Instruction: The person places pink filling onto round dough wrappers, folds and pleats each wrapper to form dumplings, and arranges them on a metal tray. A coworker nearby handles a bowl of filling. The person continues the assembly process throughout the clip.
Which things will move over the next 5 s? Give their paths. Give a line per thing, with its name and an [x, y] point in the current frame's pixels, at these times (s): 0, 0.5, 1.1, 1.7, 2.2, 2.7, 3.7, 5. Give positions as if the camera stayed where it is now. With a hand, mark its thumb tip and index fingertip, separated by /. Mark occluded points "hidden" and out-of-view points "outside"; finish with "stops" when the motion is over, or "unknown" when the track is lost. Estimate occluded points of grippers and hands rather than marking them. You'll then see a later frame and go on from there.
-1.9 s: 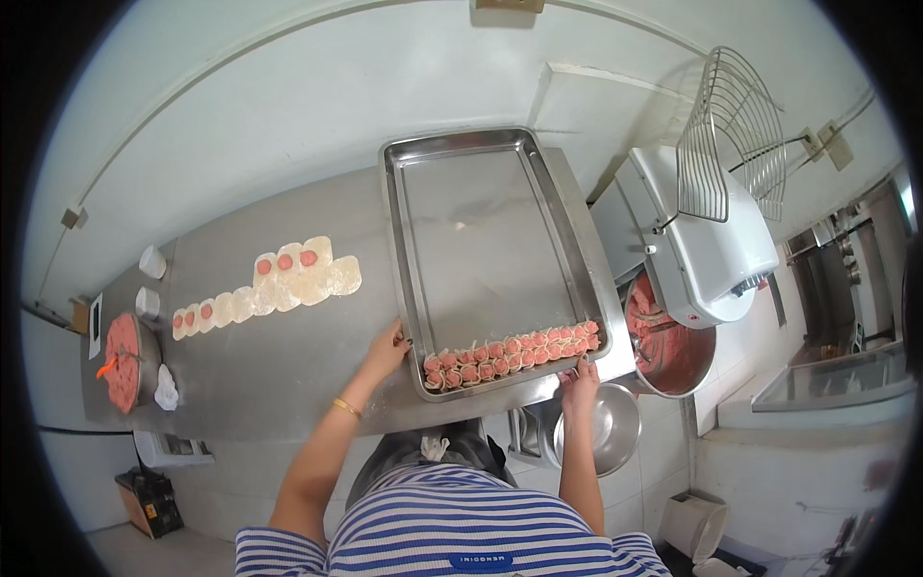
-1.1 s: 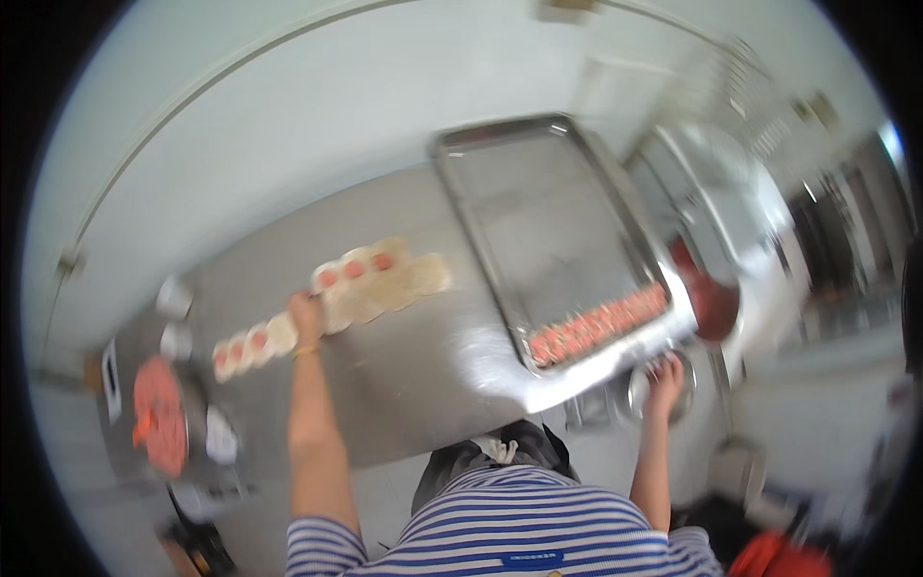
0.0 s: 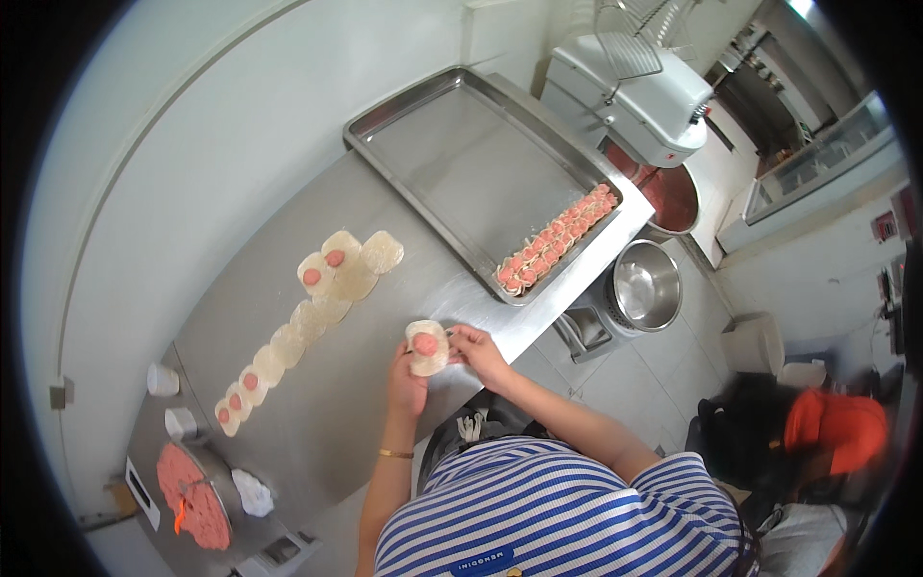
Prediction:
left hand: [413, 353]/[419, 334] [410, 366]/[409, 354] [448, 312]/[440, 288] [593, 291]/[591, 286] [592, 282]/[590, 272] [593, 281]/[590, 270] [593, 284]/[590, 271] [602, 274]/[594, 266]
right hand: [449, 336]/[441, 335] [464, 344]/[457, 337] [613, 234]/[587, 196] [552, 199]/[542, 215] [552, 208]/[547, 226] [556, 201]/[552, 219] [568, 196]/[568, 206] [548, 221]/[543, 230]

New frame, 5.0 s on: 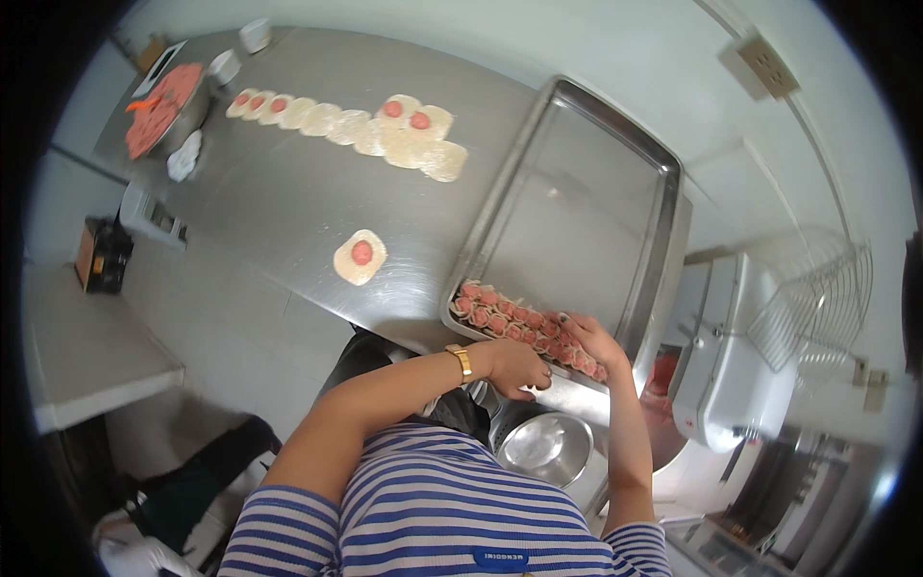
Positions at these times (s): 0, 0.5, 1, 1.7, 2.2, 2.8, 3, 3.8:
left hand: [529, 399]/[534, 388] [556, 390]/[559, 380] [334, 258]/[331, 243] [355, 251]/[356, 245] [359, 246]/[364, 232] [354, 250]/[368, 238] [355, 253]/[368, 242] [356, 248]/[379, 236]
right hand: [560, 318]/[550, 318] [576, 278]/[559, 275] [469, 275]/[458, 268] [392, 269]/[401, 254] [398, 267]/[397, 263] [384, 278]/[387, 259] [389, 277]/[396, 259] [398, 274]/[399, 260]

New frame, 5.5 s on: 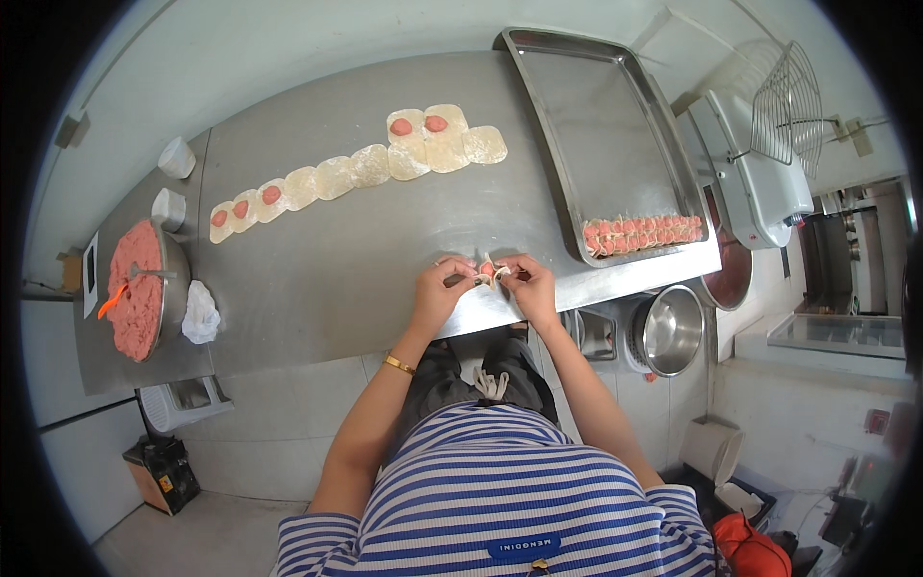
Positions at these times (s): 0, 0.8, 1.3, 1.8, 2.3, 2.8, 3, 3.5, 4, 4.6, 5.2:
dough wrapper with pink filling: [486, 271] [488, 281] [490, 283] [491, 284] [491, 288] [489, 286] [496, 286] [499, 285] [494, 290] stops
left hand: [474, 280]/[469, 275] [476, 290]/[475, 285] [482, 290]/[475, 286] [474, 288]/[472, 281] [481, 298]/[472, 288] [487, 299]/[482, 278] [485, 303]/[483, 281] [491, 296]/[484, 279] [490, 299]/[482, 285] [487, 295]/[486, 277] [481, 296]/[478, 282]
right hand: [502, 279]/[499, 264] [504, 273]/[502, 269] [506, 300]/[508, 282] [507, 290]/[507, 284] [498, 299]/[499, 280] [502, 288]/[492, 269] [507, 298]/[501, 270] [505, 295]/[500, 274] [503, 296]/[493, 278] [504, 296]/[497, 271] [503, 301]/[488, 275]

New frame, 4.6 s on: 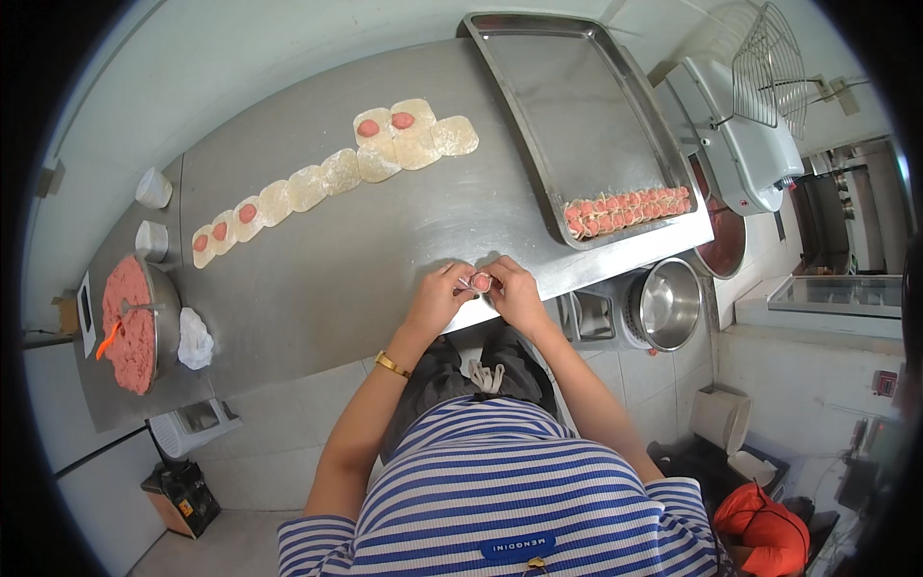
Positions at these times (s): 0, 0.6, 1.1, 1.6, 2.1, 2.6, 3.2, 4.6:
dough wrapper with pink filling: [482, 281] [476, 285] [531, 250] [551, 202] [556, 211] [556, 210] [566, 198] [566, 198]
dough wrapper with pink filling: [371, 127] [371, 127] [371, 127] [369, 126] [366, 118] [369, 120] [464, 254] [472, 264]
left hand: [473, 292]/[470, 274] [467, 294]/[463, 280] [339, 149]/[333, 150] [344, 157]/[336, 162] [336, 134]/[339, 138] [327, 149]/[332, 145] [441, 272]/[445, 253] [451, 277]/[442, 262]
right hand: [491, 291]/[481, 267] [490, 295]/[472, 271] [531, 262]/[527, 241] [560, 208]/[548, 198] [567, 215]/[552, 210] [564, 206]/[547, 204] [482, 249]/[475, 247] [480, 288]/[474, 260]

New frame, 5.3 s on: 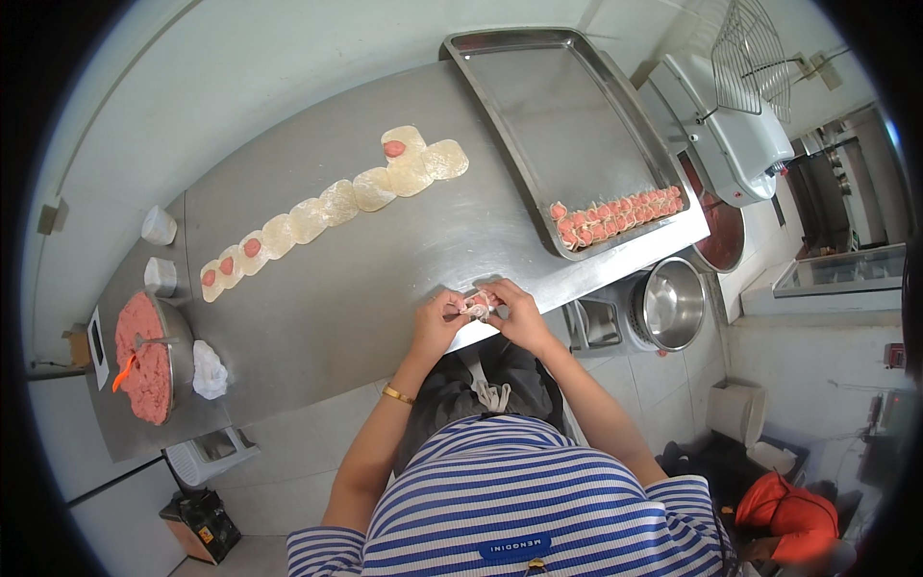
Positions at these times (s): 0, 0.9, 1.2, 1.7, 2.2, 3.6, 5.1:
dough wrapper with pink filling: [477, 303] [481, 307] [481, 303] [484, 304] [492, 298] [486, 285] [569, 192]
left hand: [468, 317]/[461, 308] [481, 317]/[469, 305] [479, 317]/[467, 302] [486, 316]/[474, 303] [487, 311]/[477, 301] [478, 296]/[468, 285] [383, 149]/[379, 140]
right hand: [489, 315]/[480, 285] [492, 310]/[482, 297] [498, 312]/[487, 292] [493, 313]/[482, 295] [497, 310]/[487, 287] [491, 294]/[484, 272] [566, 209]/[555, 202]

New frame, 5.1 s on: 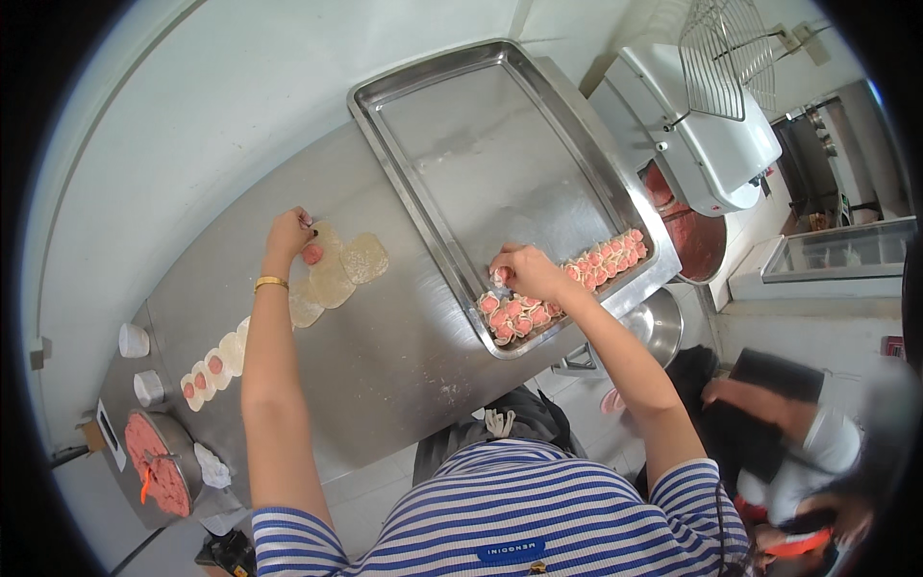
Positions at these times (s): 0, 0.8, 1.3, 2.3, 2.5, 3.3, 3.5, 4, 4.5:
dough wrapper with pink filling: [500, 277] [504, 295] stops
dough wrapper with pink filling: [316, 248] [315, 253] [312, 251] [385, 349] [400, 390] [422, 395] [422, 397] [420, 401] [394, 404]
left hand: [311, 232]/[305, 223] [305, 236]/[299, 233] [294, 234]/[295, 239] [367, 340]/[380, 320] [381, 376]/[395, 362] [413, 385]/[420, 367] [422, 390]/[426, 369] [420, 386]/[422, 368] [394, 389]/[397, 367]
right hand: [508, 277]/[495, 271] [518, 297]/[502, 291] [513, 291]/[498, 286] [430, 327]/[417, 325] [439, 367]/[431, 368] [451, 380]/[444, 370] [443, 393]/[436, 370] [438, 388]/[433, 372] [655, 248]/[661, 226]

